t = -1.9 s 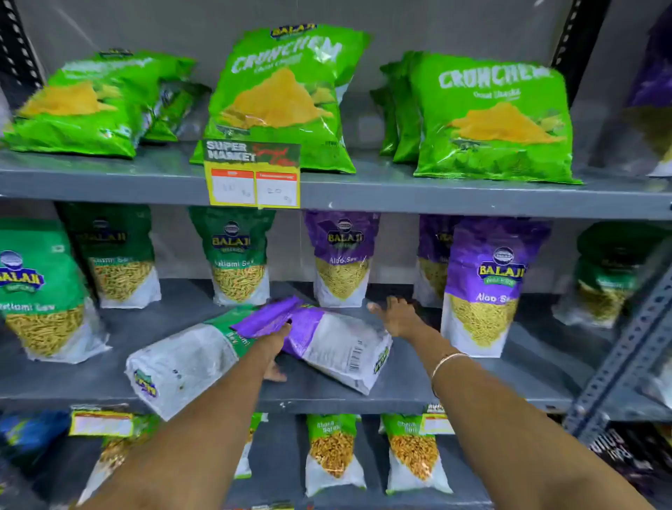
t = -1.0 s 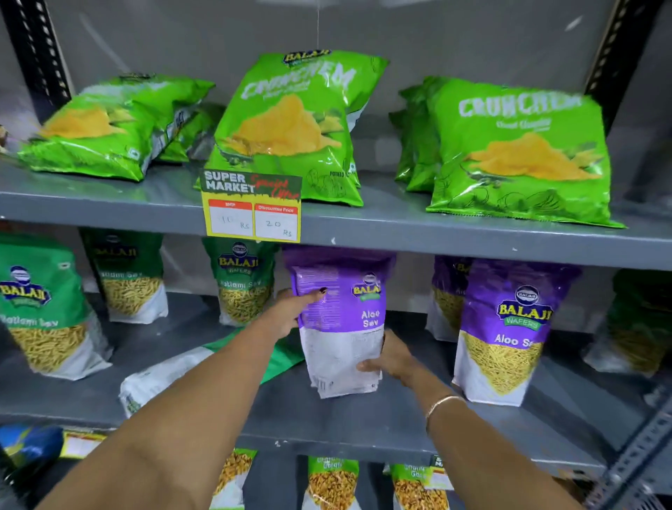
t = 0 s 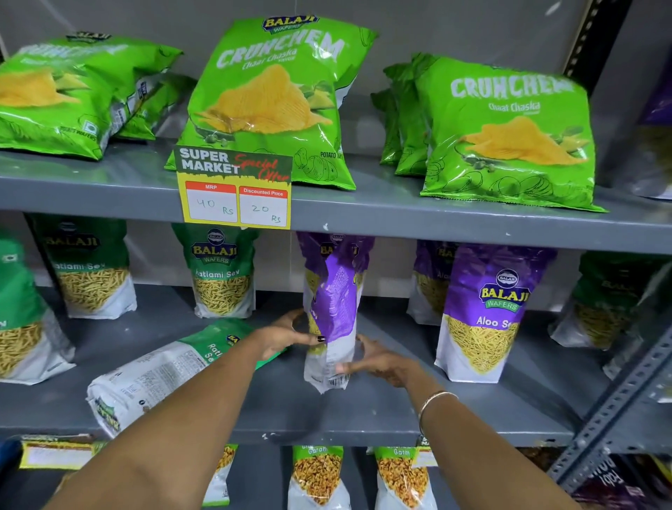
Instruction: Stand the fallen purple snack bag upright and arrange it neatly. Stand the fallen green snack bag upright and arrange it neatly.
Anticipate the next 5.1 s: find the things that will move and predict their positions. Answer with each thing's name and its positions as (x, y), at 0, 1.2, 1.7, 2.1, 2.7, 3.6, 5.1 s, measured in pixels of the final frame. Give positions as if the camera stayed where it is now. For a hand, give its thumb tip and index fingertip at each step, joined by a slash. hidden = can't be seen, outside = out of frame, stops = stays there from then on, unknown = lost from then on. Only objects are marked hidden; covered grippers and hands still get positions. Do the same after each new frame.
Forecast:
purple Aloo Sev snack bag: (334, 315) (340, 310) (353, 305) stops
green Ratlami Sev snack bag: (176, 370) (176, 370) (161, 382) (141, 387) (158, 301) (170, 310) (189, 304)
left hand: (323, 347)/(311, 315) (316, 350)/(290, 323) (166, 350)/(159, 357) (142, 379)/(135, 383) (156, 347)/(152, 310) (158, 349)/(167, 307) (126, 351)/(108, 345)
right hand: (333, 370)/(339, 343) (360, 359)/(361, 350) (233, 359)/(234, 383) (209, 351)/(215, 359) (196, 311)/(204, 292) (177, 362)/(213, 320) (193, 374)/(198, 378)

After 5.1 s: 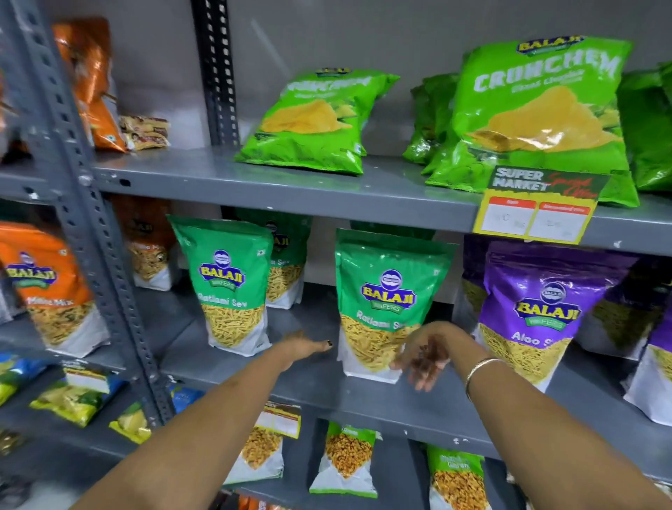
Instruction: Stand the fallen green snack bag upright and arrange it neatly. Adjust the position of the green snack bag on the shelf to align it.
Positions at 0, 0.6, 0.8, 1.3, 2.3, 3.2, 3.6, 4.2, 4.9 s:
green Ratlami Sev snack bag: (385, 305) (385, 305) (385, 305) (385, 305) (385, 305) (384, 304) (387, 316) (389, 329) (389, 331)
green Ratlami Sev snack bag: (228, 284) (233, 282) (239, 292) (232, 306) (241, 306) (219, 309) stops
left hand: (330, 340)/(305, 332) (213, 332)/(211, 312) (214, 337)/(207, 321) (201, 355)/(196, 332) (211, 353)/(209, 328) (356, 357)/(332, 329) (361, 372)/(343, 352) (363, 387)/(349, 365) (367, 418)/(344, 417)
right hand: (392, 369)/(399, 373) (222, 327)/(231, 311) (226, 333)/(253, 314) (216, 349)/(250, 329) (222, 348)/(258, 327) (390, 354)/(425, 334) (389, 376)/(396, 344) (383, 391)/(406, 357) (437, 392)/(474, 377)

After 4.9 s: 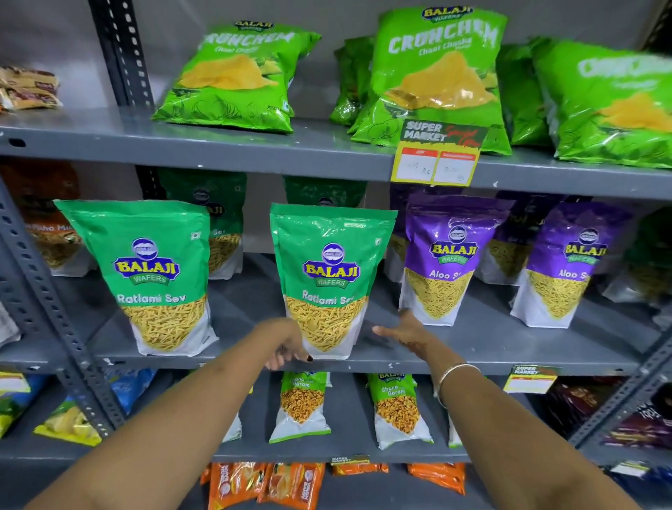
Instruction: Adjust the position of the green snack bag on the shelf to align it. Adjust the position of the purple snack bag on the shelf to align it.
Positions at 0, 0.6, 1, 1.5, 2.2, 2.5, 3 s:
purple Aloo Sev snack bag: (446, 261) (442, 263) (453, 276) (467, 286) stops
purple Aloo Sev snack bag: (567, 265) (567, 265) (567, 265) (567, 265) (551, 265) (532, 268) (545, 281)
left hand: (316, 358)/(295, 361) (430, 312)/(414, 296) (438, 328)/(417, 315) (449, 338)/(420, 322) (530, 350)/(507, 355) (552, 303)/(515, 286) (567, 320)/(540, 309)
right hand: (374, 328)/(403, 313) (444, 310)/(446, 292) (456, 329)/(452, 313) (468, 342)/(467, 321) (548, 317)/(563, 305) (569, 303)/(568, 289) (593, 324)/(577, 306)

